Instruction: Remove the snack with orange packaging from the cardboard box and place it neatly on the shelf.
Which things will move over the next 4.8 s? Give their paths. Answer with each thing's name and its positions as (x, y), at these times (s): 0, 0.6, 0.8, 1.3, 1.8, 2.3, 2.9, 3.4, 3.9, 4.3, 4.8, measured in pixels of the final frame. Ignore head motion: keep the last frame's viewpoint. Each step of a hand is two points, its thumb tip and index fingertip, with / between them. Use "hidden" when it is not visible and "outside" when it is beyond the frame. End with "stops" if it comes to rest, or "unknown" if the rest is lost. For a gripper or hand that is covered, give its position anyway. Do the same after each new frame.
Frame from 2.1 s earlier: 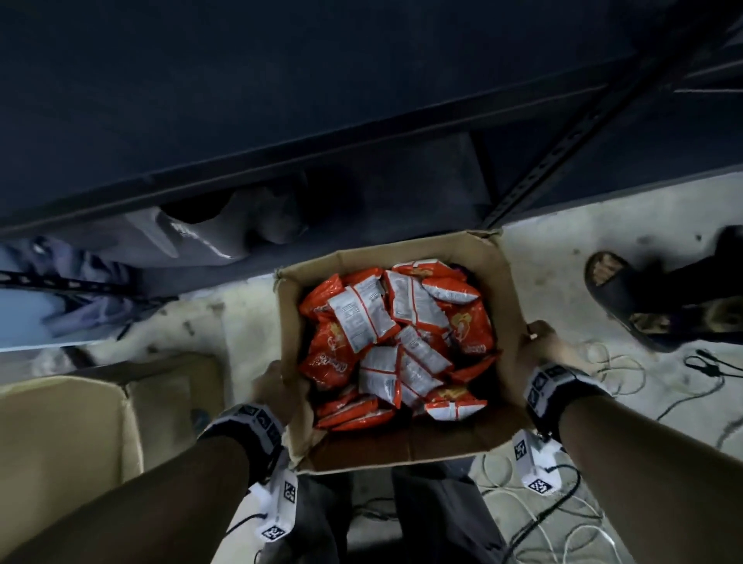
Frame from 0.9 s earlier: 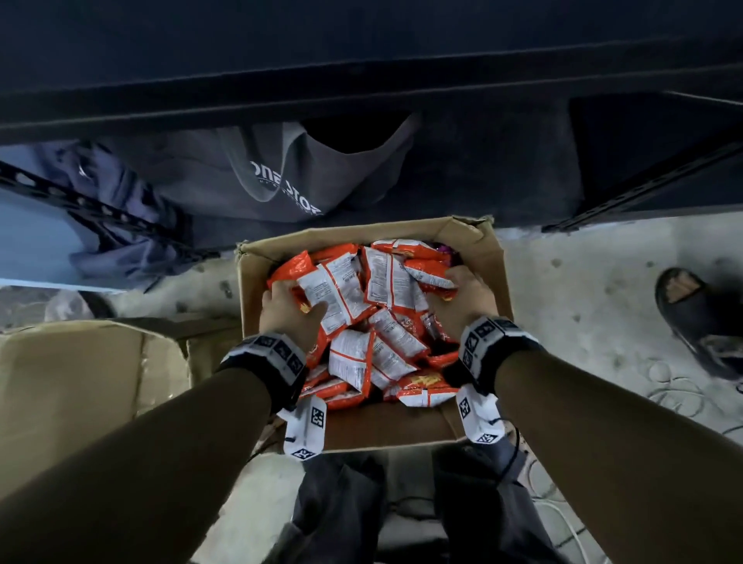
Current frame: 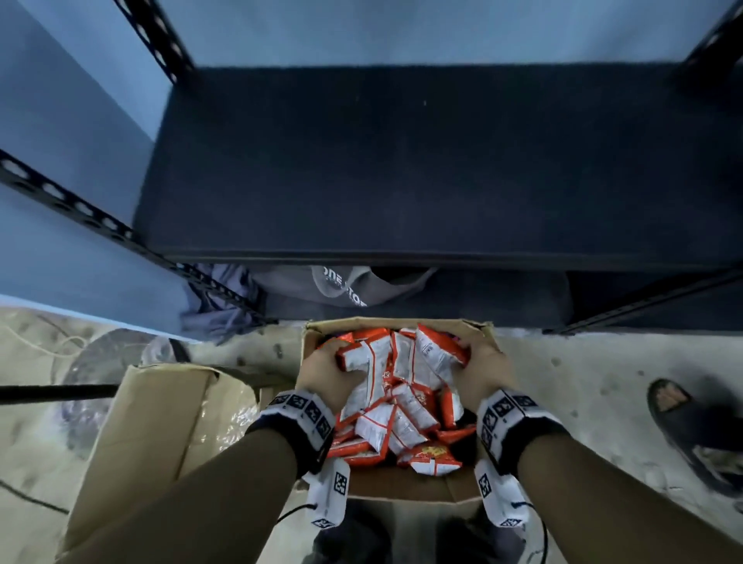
orange snack packet: (368, 363) (356, 272) (370, 221) (374, 208) (376, 212) (370, 219) (364, 170) (347, 179) (344, 192) (345, 196) (335, 205)
orange snack packet: (441, 349) (445, 243) (459, 187) (464, 198) (458, 203) (461, 197) (461, 197) (461, 200) (455, 203) (440, 198) (419, 196)
left hand: (363, 371)/(351, 348) (351, 251)/(315, 218) (358, 182)/(309, 154) (361, 180)/(349, 145) (396, 205)/(396, 170) (371, 258)/(372, 189) (358, 138)/(356, 139) (381, 171)/(355, 130) (380, 193)/(335, 148) (382, 201)/(336, 149) (342, 229)/(325, 153)
right hand: (455, 359)/(461, 341) (471, 246)/(477, 213) (488, 193)/(494, 162) (452, 222)/(478, 203) (434, 193)/(440, 171) (441, 191)/(441, 158) (443, 193)/(444, 161) (441, 190)/(444, 157) (461, 169)/(508, 169) (440, 167)/(453, 136) (415, 169)/(390, 149)

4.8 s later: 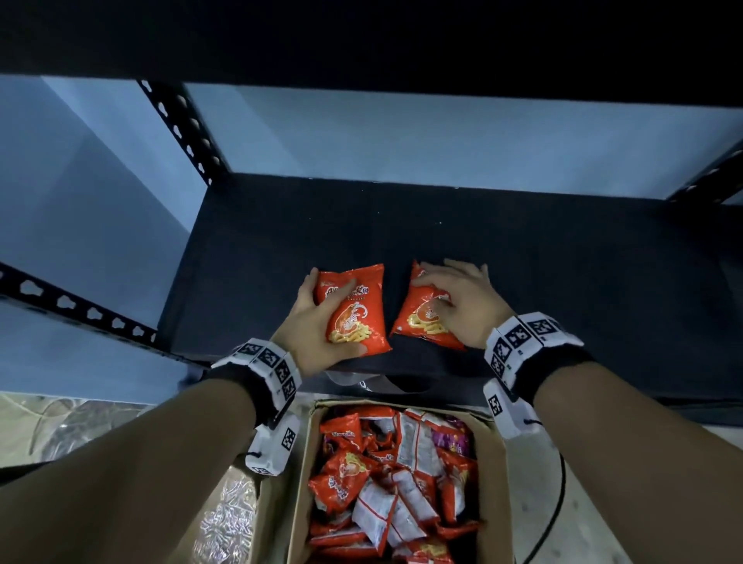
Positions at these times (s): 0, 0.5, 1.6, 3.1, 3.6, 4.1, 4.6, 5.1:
orange snack packet: (353, 309) (358, 311) (255, 174) (254, 157) stops
orange snack packet: (432, 306) (429, 302) (326, 172) (316, 157) stops
orange snack packet: (339, 479) (339, 479) (339, 479) (339, 479) (339, 479) (352, 473) (359, 474) (298, 442)
orange snack packet: (417, 447) (417, 447) (417, 447) (417, 447) (417, 447) (417, 447) (407, 453) (363, 431)
left hand: (364, 351)/(351, 277) (359, 326)/(316, 286) (230, 183)/(223, 174) (338, 319)/(332, 313) (370, 468)/(362, 450) (360, 473)/(333, 447) (364, 474)/(340, 457) (314, 452)/(283, 421)
right hand: (434, 300)/(412, 278) (426, 301)/(462, 293) (328, 180)/(340, 175) (377, 315)/(376, 320) (427, 477)/(433, 466) (400, 470)/(423, 438) (410, 456)/(418, 444) (368, 413)/(381, 426)

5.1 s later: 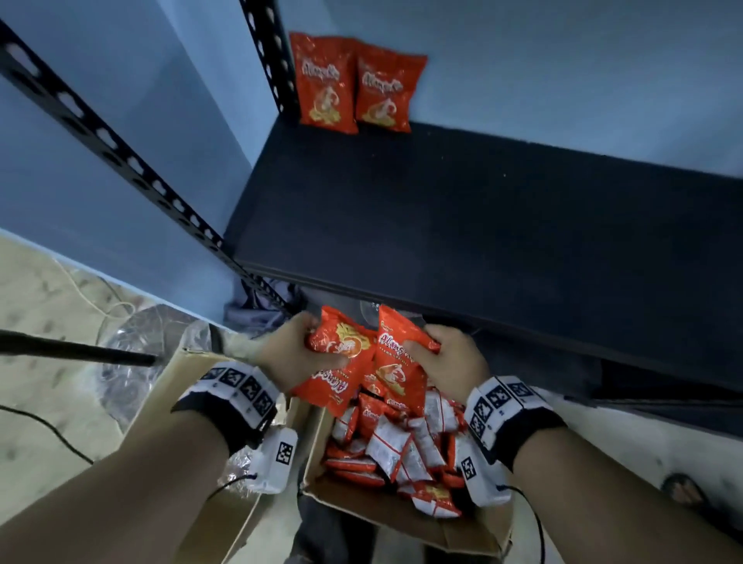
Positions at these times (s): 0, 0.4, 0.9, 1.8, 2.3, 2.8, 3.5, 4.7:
orange snack packet: (337, 358) (354, 275) (379, 271) (361, 253) (362, 250) (363, 245) (352, 225) (352, 225)
orange snack packet: (398, 358) (430, 280) (468, 265) (483, 261) (483, 261) (483, 261) (477, 276) (473, 265)
left hand: (352, 365)/(326, 337) (358, 271)/(345, 248) (385, 273)/(391, 241) (319, 220)/(312, 242) (324, 203)/(316, 231) (357, 252)/(336, 227) (430, 268)/(422, 279) (413, 259)/(414, 268)
right hand: (405, 343)/(416, 357) (440, 258)/(447, 271) (464, 239)/(487, 218) (417, 224)/(414, 252) (416, 231)/(410, 256) (396, 258)/(408, 259) (506, 270)/(524, 257) (528, 234)/(525, 256)

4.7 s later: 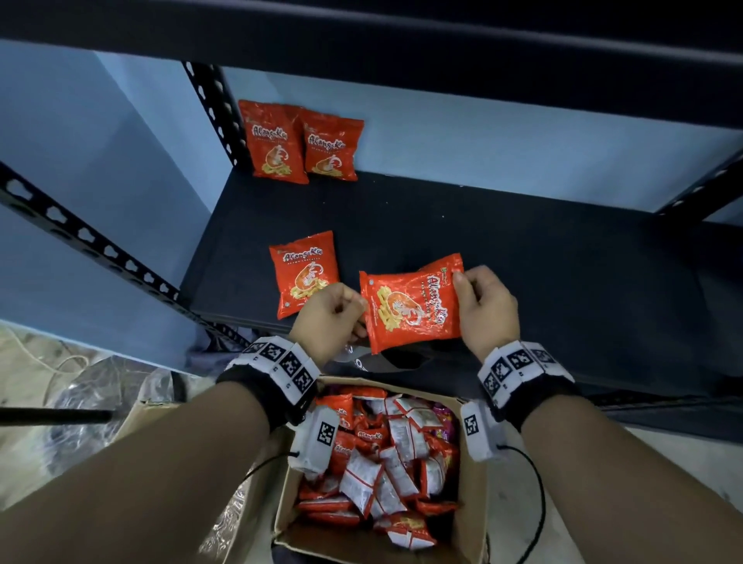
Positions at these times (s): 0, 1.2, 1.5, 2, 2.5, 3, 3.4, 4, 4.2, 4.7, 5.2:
orange snack packet: (305, 273) (305, 273) (309, 272) (310, 274) (273, 193) (269, 157) (276, 164) stops
orange snack packet: (412, 305) (377, 286) (382, 287) (384, 287) (340, 198) (330, 160) stops
left hand: (361, 301)/(362, 309) (328, 278)/(328, 293) (310, 273)/(286, 262) (312, 279)/(293, 275) (282, 196)/(250, 187) (260, 157)/(250, 161) (274, 177)/(266, 163) (350, 364)/(343, 363) (357, 425)/(349, 424) (381, 486)/(356, 465) (363, 462)/(353, 460)
right hand: (459, 272)/(460, 291) (409, 241)/(413, 258) (377, 233)/(386, 235) (373, 278)/(421, 283) (339, 193)/(351, 204) (338, 165)/(349, 165) (350, 181)/(345, 182) (389, 374)/(390, 381) (412, 431)/(414, 438) (395, 467)/(404, 475) (406, 466)/(408, 466)

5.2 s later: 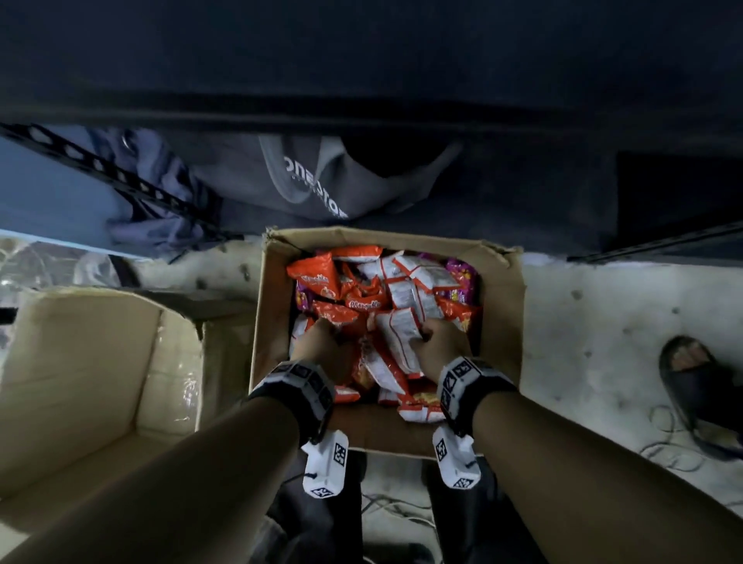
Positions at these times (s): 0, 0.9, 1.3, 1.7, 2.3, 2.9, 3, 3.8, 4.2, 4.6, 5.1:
orange snack packet: (341, 349) (186, 106) (142, 32) outside (131, 2) outside outside outside outside outside outside
orange snack packet: (402, 340) (411, 45) outside outside stops
left hand: (352, 336)/(339, 335) (130, 71)/(120, 54) outside outside outside/(34, 9) outside outside outside outside outside outside
right hand: (412, 335)/(415, 336) (459, 2)/(470, 25) outside outside outside outside outside outside outside outside outside

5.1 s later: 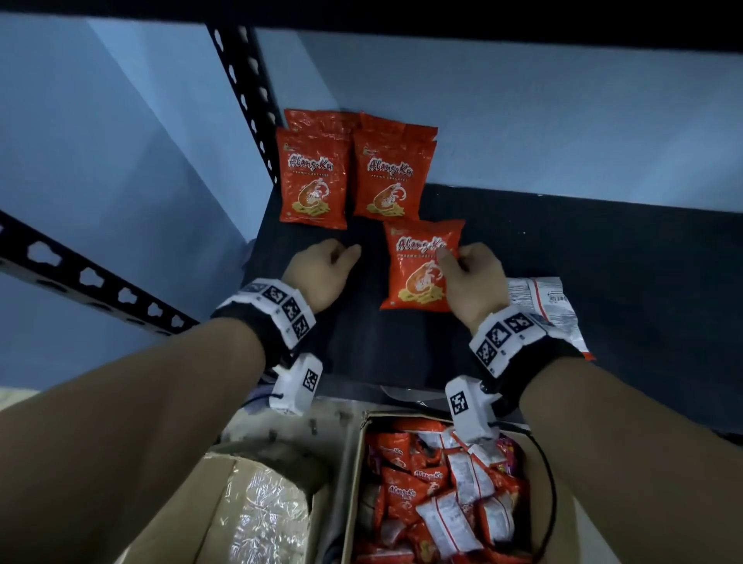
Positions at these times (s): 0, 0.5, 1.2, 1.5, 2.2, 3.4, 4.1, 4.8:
orange snack packet: (420, 264) (473, 173) (462, 168) (462, 168) (462, 168) (462, 168) (462, 168) hidden
orange snack packet: (546, 314) (546, 314) (546, 314) (543, 322) (590, 309) (528, 181) (550, 199) hidden
left hand: (358, 245)/(349, 263) (376, 322)/(356, 259) (382, 324)/(360, 263) (450, 343)/(440, 287) (532, 280)/(525, 289) (459, 351)/(425, 296) (487, 499)/(481, 496) (446, 524)/(445, 495)
right hand: (440, 246)/(448, 263) (493, 164)/(494, 182) (525, 276)/(561, 267) (535, 304)/(559, 301) (583, 322)/(586, 301) (545, 193)/(555, 189) (544, 498)/(548, 500) (488, 521)/(507, 502)

